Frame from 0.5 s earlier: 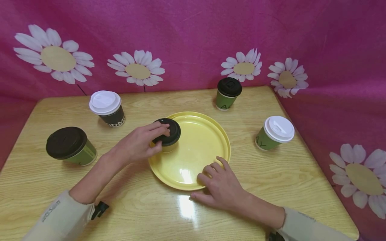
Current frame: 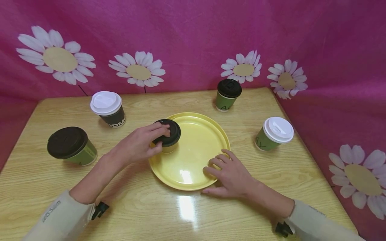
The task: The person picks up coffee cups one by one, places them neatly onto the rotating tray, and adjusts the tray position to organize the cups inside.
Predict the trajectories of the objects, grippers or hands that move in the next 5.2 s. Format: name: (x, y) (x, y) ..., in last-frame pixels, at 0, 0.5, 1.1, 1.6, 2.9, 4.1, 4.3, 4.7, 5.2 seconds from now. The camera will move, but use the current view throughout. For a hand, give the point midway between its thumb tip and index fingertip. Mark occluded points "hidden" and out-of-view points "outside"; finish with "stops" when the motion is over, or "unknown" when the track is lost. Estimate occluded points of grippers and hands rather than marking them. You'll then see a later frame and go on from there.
left hand: (168, 139) (168, 139) (168, 137) (158, 133) (90, 133) (50, 136) (51, 139) (55, 144) (58, 146)

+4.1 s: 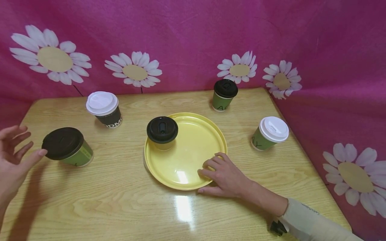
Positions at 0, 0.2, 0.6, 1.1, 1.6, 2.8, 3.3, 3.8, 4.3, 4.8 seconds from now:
left hand: (44, 137) (46, 140) (50, 145) (53, 147) (59, 145) (69, 145) (72, 144) (75, 144) (82, 146) (86, 147)

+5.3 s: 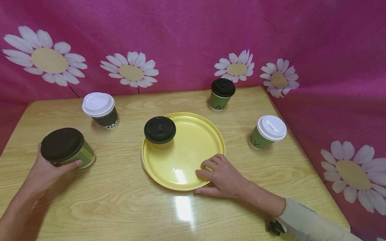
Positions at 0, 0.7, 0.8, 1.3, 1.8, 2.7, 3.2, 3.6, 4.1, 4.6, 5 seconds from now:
green cup with black lid: (68, 149) (78, 147) (80, 147) (88, 150) (96, 152) (105, 153) (111, 154) (117, 155) (127, 156) (137, 156) (147, 157)
left hand: (84, 148) (94, 148) (96, 148) (104, 152) (110, 153) (118, 154) (124, 155) (130, 156) (138, 156) (146, 156) (153, 158)

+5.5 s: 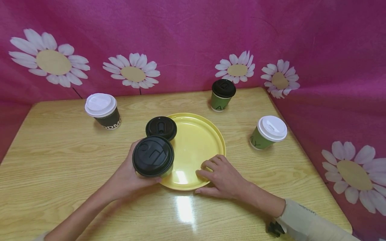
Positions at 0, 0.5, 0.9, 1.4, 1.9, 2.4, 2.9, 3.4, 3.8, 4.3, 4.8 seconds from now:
green cup with black lid: (153, 157) (156, 159) (158, 159) (161, 161) (162, 161) (162, 161) (163, 162) stops
left hand: (159, 158) (161, 158) (164, 159) (167, 160) stops

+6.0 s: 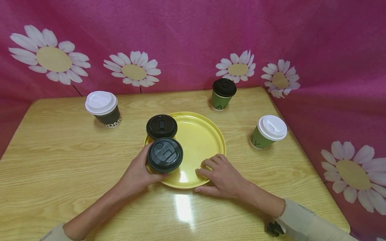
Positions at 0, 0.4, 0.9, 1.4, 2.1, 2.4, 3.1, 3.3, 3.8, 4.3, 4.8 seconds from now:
left hand: (168, 157) (168, 157) (168, 158) (168, 157) (156, 157) (149, 151) (163, 152) (169, 155) (179, 161) stops

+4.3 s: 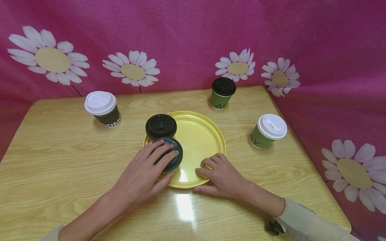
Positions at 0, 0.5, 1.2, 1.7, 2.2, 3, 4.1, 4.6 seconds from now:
green cup with black lid: (166, 156) (166, 155) (164, 153) (163, 151) stops
left hand: (179, 161) (179, 159) (177, 158) (175, 156) (172, 155) stops
right hand: (199, 179) (198, 179) (196, 180) (195, 182) (194, 181) (203, 176) (212, 163) (213, 163)

